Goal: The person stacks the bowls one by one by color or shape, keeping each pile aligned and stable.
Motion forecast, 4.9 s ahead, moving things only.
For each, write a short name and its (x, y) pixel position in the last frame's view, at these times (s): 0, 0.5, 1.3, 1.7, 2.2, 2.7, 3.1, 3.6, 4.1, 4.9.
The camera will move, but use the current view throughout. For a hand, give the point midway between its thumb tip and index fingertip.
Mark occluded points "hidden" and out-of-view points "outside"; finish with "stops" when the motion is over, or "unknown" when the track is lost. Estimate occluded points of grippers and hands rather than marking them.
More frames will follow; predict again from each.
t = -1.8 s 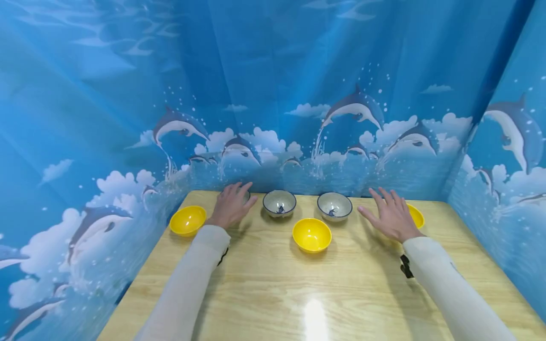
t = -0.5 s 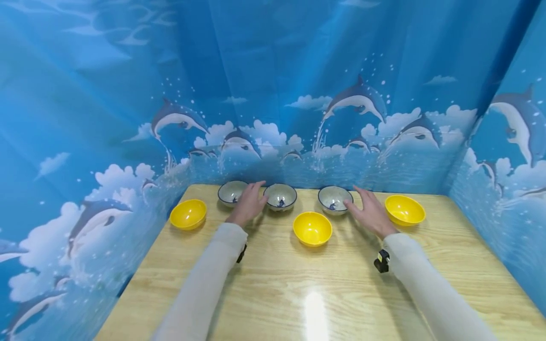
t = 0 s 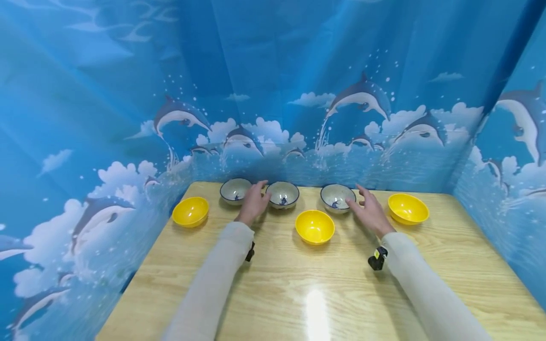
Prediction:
grey ceramic bowl with blue rim: (282, 196) (282, 196) (283, 195) (283, 195) (280, 195) (274, 195) (269, 199) (267, 214) (267, 231) (267, 255)
grey ceramic bowl with blue rim: (338, 198) (338, 198) (338, 198) (337, 197) (339, 199) (340, 194) (343, 192) (344, 190) (338, 192) (318, 203)
left hand: (268, 186) (268, 186) (269, 190) (268, 190) (265, 190) (261, 188) (257, 190) (257, 203) (261, 217) (266, 237)
right hand: (352, 190) (356, 191) (354, 194) (352, 194) (353, 196) (355, 191) (357, 189) (358, 186) (352, 186) (331, 196)

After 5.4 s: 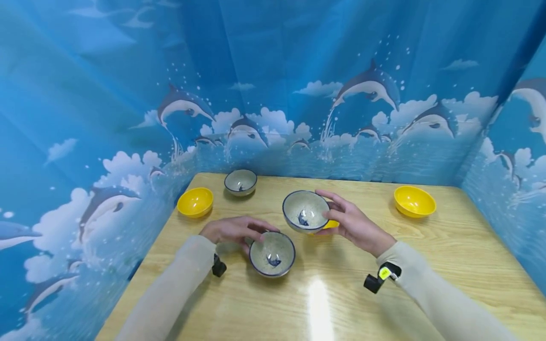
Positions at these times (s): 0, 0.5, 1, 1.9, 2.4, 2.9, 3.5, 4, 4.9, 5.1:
grey ceramic bowl with blue rim: (272, 255) (272, 260) (271, 265) (269, 273) (269, 274) (270, 277) stops
grey ceramic bowl with blue rim: (305, 211) (294, 225) (285, 236) (277, 247) (277, 249) (276, 253) (272, 255) stops
right hand: (319, 202) (306, 215) (297, 223) (287, 232) (287, 234) (287, 237) (283, 239) stops

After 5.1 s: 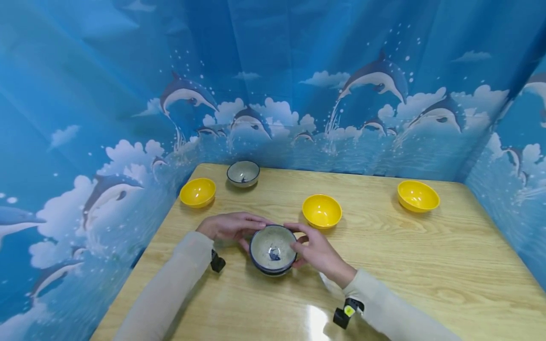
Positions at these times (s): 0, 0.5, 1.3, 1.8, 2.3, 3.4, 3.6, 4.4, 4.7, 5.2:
grey ceramic bowl with blue rim: (243, 173) (243, 173) (243, 173) (243, 173) (243, 173) (243, 173) (244, 173) (246, 175) (252, 178) (258, 186)
left hand: (269, 226) (270, 226) (262, 207) (247, 190) (235, 180) (231, 173) (231, 173) (233, 174) (238, 175) (245, 179)

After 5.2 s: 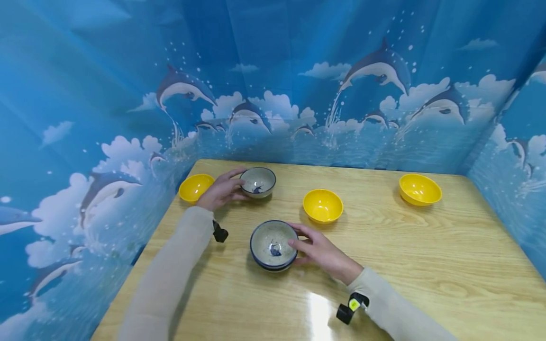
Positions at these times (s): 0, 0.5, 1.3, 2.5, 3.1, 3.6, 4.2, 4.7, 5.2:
grey ceramic bowl with blue rim: (258, 182) (264, 192) (268, 198) (265, 213) (267, 221) (269, 231) (272, 236) stops
left hand: (244, 175) (253, 180) (260, 183) (262, 195) (266, 202) (269, 210) (271, 214) (272, 219) (273, 220)

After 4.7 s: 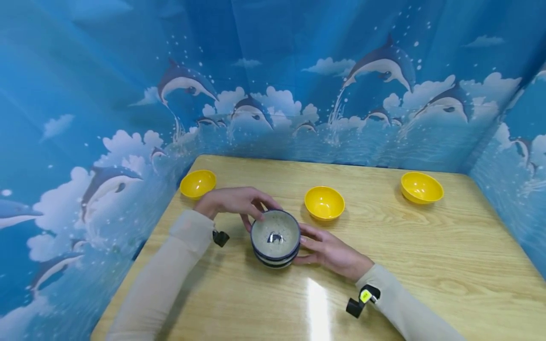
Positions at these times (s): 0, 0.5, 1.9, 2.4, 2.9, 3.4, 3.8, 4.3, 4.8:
right hand: (294, 231) (294, 231) (293, 234) (293, 234) (293, 234) (293, 234) (293, 234) (304, 227) (329, 199)

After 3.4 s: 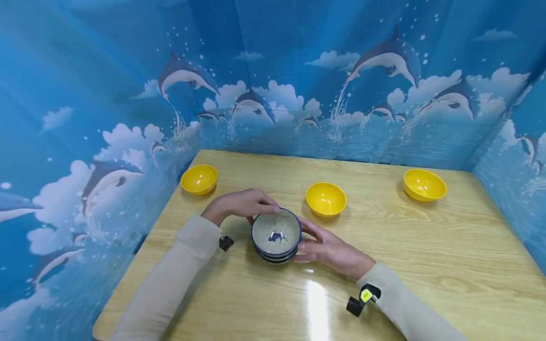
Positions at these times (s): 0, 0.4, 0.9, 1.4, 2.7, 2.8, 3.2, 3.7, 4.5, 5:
yellow plastic bowl: (326, 199) (326, 199) (326, 199) (326, 199) (326, 199) (326, 199) (326, 200) (326, 199) (336, 207) (345, 216)
right hand: (295, 230) (295, 231) (305, 224) (331, 196) (343, 189) (342, 190) (340, 194) (339, 196) (350, 202) (358, 209)

